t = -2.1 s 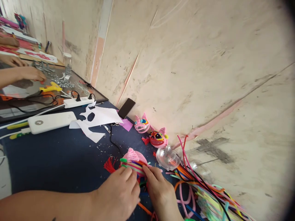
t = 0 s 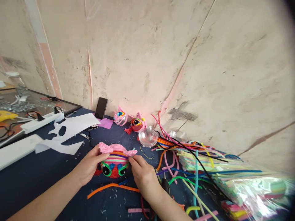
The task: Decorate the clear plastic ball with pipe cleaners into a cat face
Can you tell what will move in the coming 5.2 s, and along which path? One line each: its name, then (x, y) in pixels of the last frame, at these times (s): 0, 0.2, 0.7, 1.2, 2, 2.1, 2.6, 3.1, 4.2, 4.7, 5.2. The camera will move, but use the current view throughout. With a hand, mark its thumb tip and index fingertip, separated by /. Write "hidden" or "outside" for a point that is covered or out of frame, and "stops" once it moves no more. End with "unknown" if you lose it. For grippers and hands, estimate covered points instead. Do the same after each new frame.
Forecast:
long purple pipe cleaner: (119, 155) (120, 155) (120, 155) (120, 156) (119, 154) (120, 155) (118, 155) (119, 154) (120, 155) (121, 156) (124, 153)
left hand: (111, 152)/(112, 147) (112, 151)/(112, 146) (112, 154)/(112, 147) (110, 157)/(111, 149) (110, 154)/(113, 146) (110, 156)/(113, 147) (107, 160)/(109, 151) (109, 157)/(112, 148) (110, 158)/(113, 147) (110, 156)/(112, 148) (108, 161)/(112, 149)

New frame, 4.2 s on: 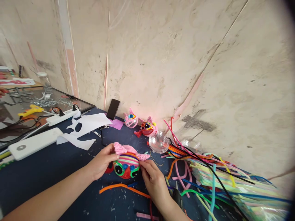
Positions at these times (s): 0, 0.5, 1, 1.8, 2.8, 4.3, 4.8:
long purple pipe cleaner: (131, 156) (132, 157) (136, 155) (134, 154) (137, 154) (135, 132) (147, 143)
red-handled scissors: (154, 211) (154, 211) (154, 211) (154, 211) (154, 211) (154, 211) (168, 201)
black hot glue gun: (178, 200) (178, 200) (178, 200) (178, 200) (178, 200) (190, 214) hidden
left hand: (122, 157)/(126, 148) (123, 156)/(124, 149) (120, 160)/(123, 150) (123, 155)/(124, 147) (124, 151)/(121, 143) (125, 168)/(123, 166) (128, 171)/(124, 168)
right hand: (144, 166)/(137, 163) (145, 165)/(138, 164) (144, 165)/(138, 164) (144, 165)/(138, 164) (148, 162)/(145, 164) outside/(193, 208) (177, 200)/(174, 204)

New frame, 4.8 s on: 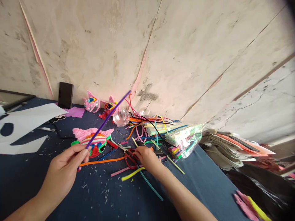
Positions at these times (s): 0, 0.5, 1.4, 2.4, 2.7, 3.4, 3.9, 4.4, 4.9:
long purple pipe cleaner: (106, 120) (105, 122) (104, 126) (129, 141) (129, 146) (127, 138) (126, 131) stops
short purple pipe cleaner piece: hidden hidden hidden hidden hidden (103, 168) (112, 169) (120, 170) (122, 170)
red-handled scissors: (130, 157) (130, 148) (138, 143) (119, 171) (119, 173) (134, 142) (126, 150) stops
right hand: (136, 153)/(135, 156) (138, 151)/(134, 151) (131, 144)/(132, 146) (114, 176)/(114, 160) (115, 173)/(112, 160) (130, 145)/(129, 137) (118, 170)/(120, 179) (127, 166)/(127, 173) (131, 166)/(134, 179)

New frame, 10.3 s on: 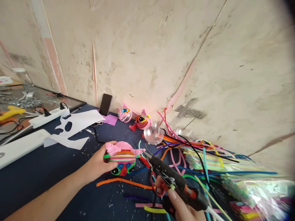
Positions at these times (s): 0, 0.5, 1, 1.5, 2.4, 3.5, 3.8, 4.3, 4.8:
short purple pipe cleaner piece: (137, 199) (137, 199) (137, 199) (137, 199) (137, 199) (137, 199) (131, 186) (119, 164) (118, 164)
black hot glue gun: (175, 180) (156, 176) (153, 176) (153, 176) (153, 176) (180, 192) (187, 196) stops
left hand: (116, 162)/(118, 143) (115, 158)/(117, 142) (113, 159)/(116, 143) (113, 161)/(117, 142) (114, 160)/(117, 142) (116, 157)/(118, 141) (117, 160)/(119, 142) (119, 170)/(120, 146) (121, 171)/(120, 147)
right hand: (167, 189)/(159, 183) (155, 181)/(157, 187) (151, 179)/(155, 188) (151, 179)/(154, 186) (153, 180)/(158, 188) (181, 193)/(175, 194) (137, 194)/(135, 202) (128, 164)/(122, 163) (124, 165)/(121, 165)

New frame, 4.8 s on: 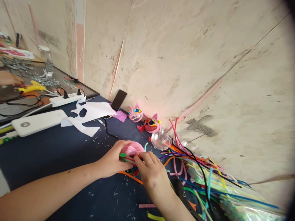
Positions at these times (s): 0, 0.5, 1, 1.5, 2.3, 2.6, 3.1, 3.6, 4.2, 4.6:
striped pipe-cleaner cat face ball: (132, 155) (132, 155) (134, 157) (135, 157) (134, 155) (134, 154) (136, 156) (136, 156) (138, 158) (138, 158)
short purple pipe cleaner piece: (131, 158) (134, 158) (138, 158) (137, 157) (136, 151) (136, 149) (138, 153) (137, 156) (138, 159) (138, 159)
left hand: (133, 165)/(133, 143) (129, 155)/(134, 143) (130, 156)/(134, 143) (129, 154)/(132, 143) (129, 147)/(130, 138) (131, 145)/(130, 138) (130, 148)/(130, 139) (130, 153)/(132, 142) (130, 158)/(137, 144) (131, 160)/(136, 145)
right hand: (139, 160)/(133, 159) (137, 163)/(132, 158) (151, 169)/(145, 163) (148, 165)/(143, 161) (150, 162)/(146, 158) (155, 163)/(150, 158) (150, 171)/(147, 157) (148, 168)/(142, 154) (151, 169)/(142, 158) (153, 171)/(142, 160)

